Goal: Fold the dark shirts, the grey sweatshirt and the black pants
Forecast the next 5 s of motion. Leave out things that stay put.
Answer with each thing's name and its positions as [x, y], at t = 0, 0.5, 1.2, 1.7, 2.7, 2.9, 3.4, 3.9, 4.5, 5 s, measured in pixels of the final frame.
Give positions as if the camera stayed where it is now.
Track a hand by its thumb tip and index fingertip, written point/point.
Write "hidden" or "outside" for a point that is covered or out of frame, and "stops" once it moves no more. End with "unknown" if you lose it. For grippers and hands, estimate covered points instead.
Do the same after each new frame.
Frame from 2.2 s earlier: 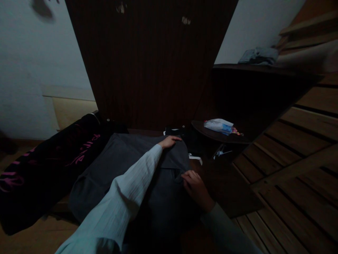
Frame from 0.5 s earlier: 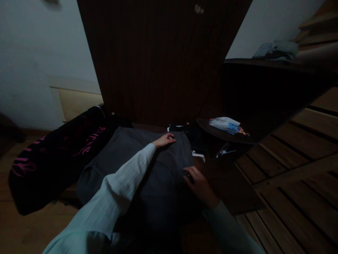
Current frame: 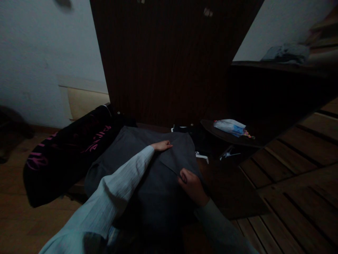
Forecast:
dark grey shirt: [153, 180] [153, 182] [155, 178] [156, 176] [160, 164] [159, 165] [157, 170] [157, 172] [154, 171] [152, 172]
left hand: [174, 146]/[170, 148] [172, 154]/[168, 154] [146, 135]/[148, 132] [126, 132]/[122, 130] [125, 115]/[123, 109] [135, 122]/[131, 113] [146, 139]/[143, 133] [129, 137]/[130, 133] [118, 155]/[119, 155] [107, 165]/[108, 167]
right hand: [179, 176]/[181, 180] [176, 175]/[178, 181] [181, 180]/[175, 170] [186, 136]/[188, 138] [187, 120]/[191, 113] [179, 125]/[186, 116] [169, 137]/[173, 132] [142, 154]/[141, 145] stops

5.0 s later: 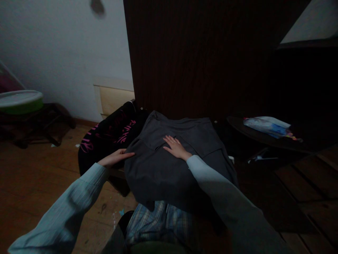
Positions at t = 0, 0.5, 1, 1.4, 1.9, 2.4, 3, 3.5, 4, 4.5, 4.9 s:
left hand: [137, 154]/[136, 156] [130, 157]/[128, 158] [127, 153]/[124, 155] [126, 164]/[122, 167] [126, 159]/[123, 158] [140, 138]/[134, 140] [160, 153]/[161, 148] [141, 177]/[137, 182] [118, 177]/[115, 176] [150, 207]/[161, 189] [158, 214]/[168, 192]
right hand: [164, 147]/[163, 139] [207, 153]/[207, 151] [239, 172]/[234, 174] [242, 193]/[239, 193] [245, 182]/[242, 177] [161, 135]/[159, 135] [156, 124]/[157, 125] unknown

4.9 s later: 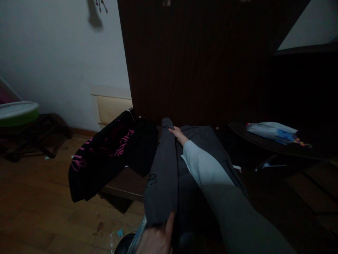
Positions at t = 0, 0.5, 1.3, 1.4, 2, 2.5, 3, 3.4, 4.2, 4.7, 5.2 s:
dark grey shirt: [182, 176] [183, 177] [184, 178] [184, 179] [190, 175] [191, 176] [190, 174] [190, 176] [190, 178] [190, 178] [185, 174]
left hand: [162, 244]/[172, 213] [167, 181]/[167, 168] [171, 190]/[170, 174] [171, 190]/[170, 175] [180, 205]/[175, 202] [184, 202]/[183, 205] [186, 209]/[183, 210] [156, 193]/[152, 196] [180, 184]/[178, 169] [184, 206]/[182, 179] [184, 207]/[182, 179]
right hand: [168, 131]/[169, 130] [170, 134]/[172, 132] [168, 131]/[169, 126] [167, 131]/[169, 126] [171, 138]/[170, 137] [173, 133]/[170, 129] [176, 139]/[173, 136] [175, 141]/[174, 139] [174, 141]/[172, 138] [173, 129]/[172, 126] [167, 124]/[164, 125]

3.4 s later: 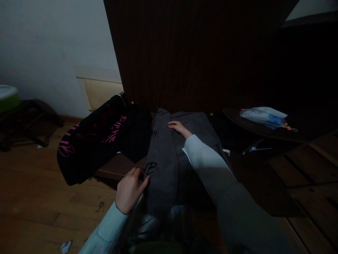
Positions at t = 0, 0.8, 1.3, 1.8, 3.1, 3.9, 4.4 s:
left hand: [147, 175]/[143, 178] [171, 167]/[169, 154] [174, 186]/[173, 163] [174, 186]/[173, 162] [174, 186]/[173, 163] [159, 170]/[159, 162] [144, 159]/[148, 152]
right hand: [168, 127]/[167, 125] [167, 128]/[165, 124] [166, 115]/[165, 112] [160, 111]/[158, 111] [158, 107]/[156, 102] [160, 124]/[161, 124] [165, 131]/[165, 130]

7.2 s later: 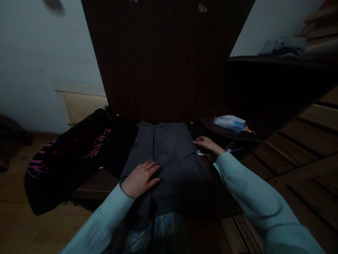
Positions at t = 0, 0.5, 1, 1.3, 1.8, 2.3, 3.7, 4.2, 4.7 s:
dark grey shirt: [165, 169] [164, 171] [159, 173] [159, 172] [159, 172] [157, 172] [157, 180] stops
left hand: [159, 178]/[162, 167] [159, 155]/[158, 148] [153, 153]/[154, 142] [153, 152]/[154, 141] [165, 151]/[164, 151] [160, 153]/[162, 146] [158, 146]/[162, 142] [157, 145]/[161, 140] [155, 146]/[161, 142]
right hand: [193, 142]/[195, 142] [180, 140]/[182, 137] [152, 142]/[155, 143] [153, 135]/[158, 140] [155, 130]/[157, 128] [153, 127]/[155, 128] [175, 229]/[166, 216] [167, 247]/[154, 234] [184, 174]/[185, 178]

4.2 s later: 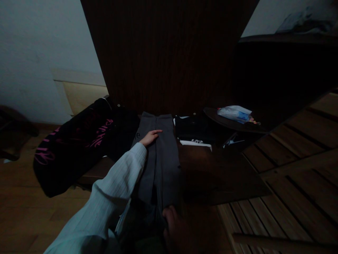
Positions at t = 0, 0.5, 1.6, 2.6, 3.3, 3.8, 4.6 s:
dark grey shirt: [160, 168] [159, 168] [160, 162] [160, 160] stops
left hand: [158, 136]/[163, 131] [157, 136]/[162, 133] [160, 138]/[160, 131] [159, 135]/[160, 130] [159, 134]/[161, 132] [155, 134]/[154, 135] [158, 137]/[155, 136]
right hand: [167, 226]/[156, 215] [185, 163]/[186, 168] [163, 121]/[162, 121] [162, 118]/[162, 116] [155, 116]/[156, 120] [155, 118]/[155, 119] [169, 118]/[168, 118]

